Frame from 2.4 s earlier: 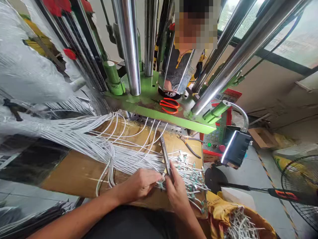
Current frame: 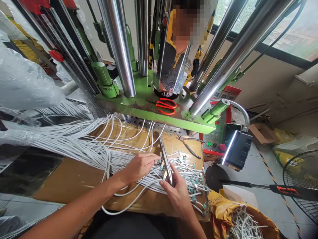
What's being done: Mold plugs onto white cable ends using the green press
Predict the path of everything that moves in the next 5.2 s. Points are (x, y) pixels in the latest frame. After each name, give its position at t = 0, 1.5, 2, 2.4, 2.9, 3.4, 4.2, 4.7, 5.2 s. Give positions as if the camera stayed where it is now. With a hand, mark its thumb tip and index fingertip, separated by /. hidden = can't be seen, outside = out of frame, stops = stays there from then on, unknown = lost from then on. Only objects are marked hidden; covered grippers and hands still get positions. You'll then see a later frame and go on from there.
long metal jig bar: (166, 160) (173, 160) (172, 160) (172, 160) (172, 161) (174, 166) stops
bunch of white cables: (150, 135) (150, 135) (150, 135) (150, 135) (150, 135) (150, 135) (146, 123) (144, 122) (138, 117)
bunch of white cables: (139, 178) (139, 175) (139, 174) (139, 174) (139, 173) (147, 171) stops
left hand: (154, 160)/(162, 160) (160, 152)/(164, 153) (160, 153)/(165, 153) (159, 153)/(165, 153) (162, 152)/(166, 151) (169, 152)/(173, 142) (152, 126)/(152, 118) (157, 121)/(157, 125) (151, 116)/(153, 121)
right hand: (162, 179)/(168, 162) (171, 181)/(174, 163) (170, 181)/(174, 163) (170, 181)/(174, 163) (171, 180)/(175, 164) (176, 153)/(177, 147) (207, 170)/(206, 171) (187, 150)/(184, 152) (173, 112)/(175, 110)

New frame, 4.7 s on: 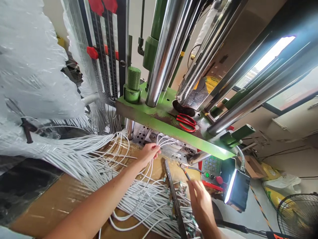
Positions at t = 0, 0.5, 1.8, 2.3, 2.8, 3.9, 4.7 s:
long metal jig bar: hidden hidden (179, 177) (180, 183) stops
bunch of white cables: (156, 149) (154, 146) (130, 203) (103, 124) (105, 149) hidden hidden
bunch of white cables: (142, 200) (142, 200) (142, 200) (142, 200) (145, 204) hidden (157, 151)
left hand: (162, 146)/(161, 150) (160, 141)/(159, 145) (142, 183)/(142, 192) (102, 103)/(105, 104) (123, 141)/(120, 140) unknown
right hand: (190, 182)/(186, 182) (179, 139)/(180, 137) (188, 198)/(183, 198) unknown

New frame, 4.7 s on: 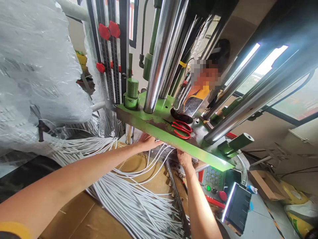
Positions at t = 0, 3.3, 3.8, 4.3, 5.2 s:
long metal jig bar: (177, 196) (177, 196) (177, 191) (178, 185) (176, 186)
bunch of white cables: (156, 157) (152, 165) stops
bunch of white cables: hidden hidden hidden (145, 188) outside

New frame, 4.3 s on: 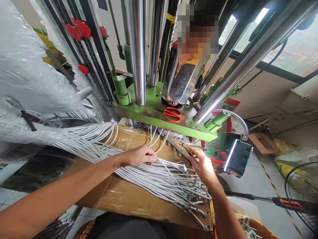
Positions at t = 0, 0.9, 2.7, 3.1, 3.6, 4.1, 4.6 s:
long metal jig bar: (183, 152) (181, 153) hidden (169, 164) stops
bunch of white cables: (153, 158) (143, 197) (140, 193) (144, 191) (150, 184) (143, 182) (143, 182)
left hand: (158, 161)/(154, 165) (144, 206)/(149, 208) (156, 189)/(167, 189) (155, 188)/(167, 187) (160, 182)/(166, 181) (155, 172)/(163, 173) (157, 171)/(166, 171)
right hand: (191, 157)/(187, 148) (161, 198)/(154, 189) unknown

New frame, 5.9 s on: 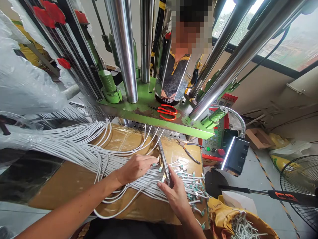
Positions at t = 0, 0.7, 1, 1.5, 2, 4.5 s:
long metal jig bar: (165, 163) (165, 164) (165, 163) (170, 162) (170, 163) (175, 168)
bunch of white cables: (152, 138) (152, 138) (152, 138) (152, 138) (152, 138) (141, 124)
bunch of white cables: (137, 180) (135, 180) (136, 179) (139, 178) (140, 175) (146, 175)
left hand: (150, 163)/(159, 164) (149, 163)/(159, 164) (153, 161)/(160, 160) (159, 157)/(163, 151) (160, 155)/(163, 156) (147, 121)/(151, 125)
right hand: (159, 181)/(163, 164) (158, 182)/(161, 166) (161, 182)/(163, 166) (168, 183)/(170, 165) (167, 183)/(170, 165) (171, 120)/(172, 124)

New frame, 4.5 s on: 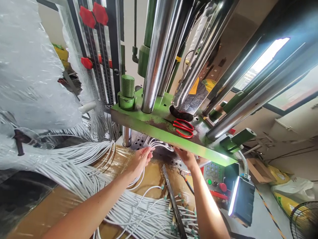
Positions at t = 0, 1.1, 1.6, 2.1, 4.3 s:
bunch of white cables: (148, 151) (158, 208) (105, 176) (100, 140) hidden
bunch of white cables: (142, 207) (142, 207) (142, 207) (142, 207) (154, 161)
left hand: (153, 148)/(155, 151) (161, 195)/(158, 203) (110, 171)/(113, 173) (105, 126)/(103, 123) unknown
right hand: (175, 148)/(176, 152) (194, 214)/(193, 230) (192, 214)/(190, 207) (185, 233)/(182, 221) (174, 150)/(169, 145)

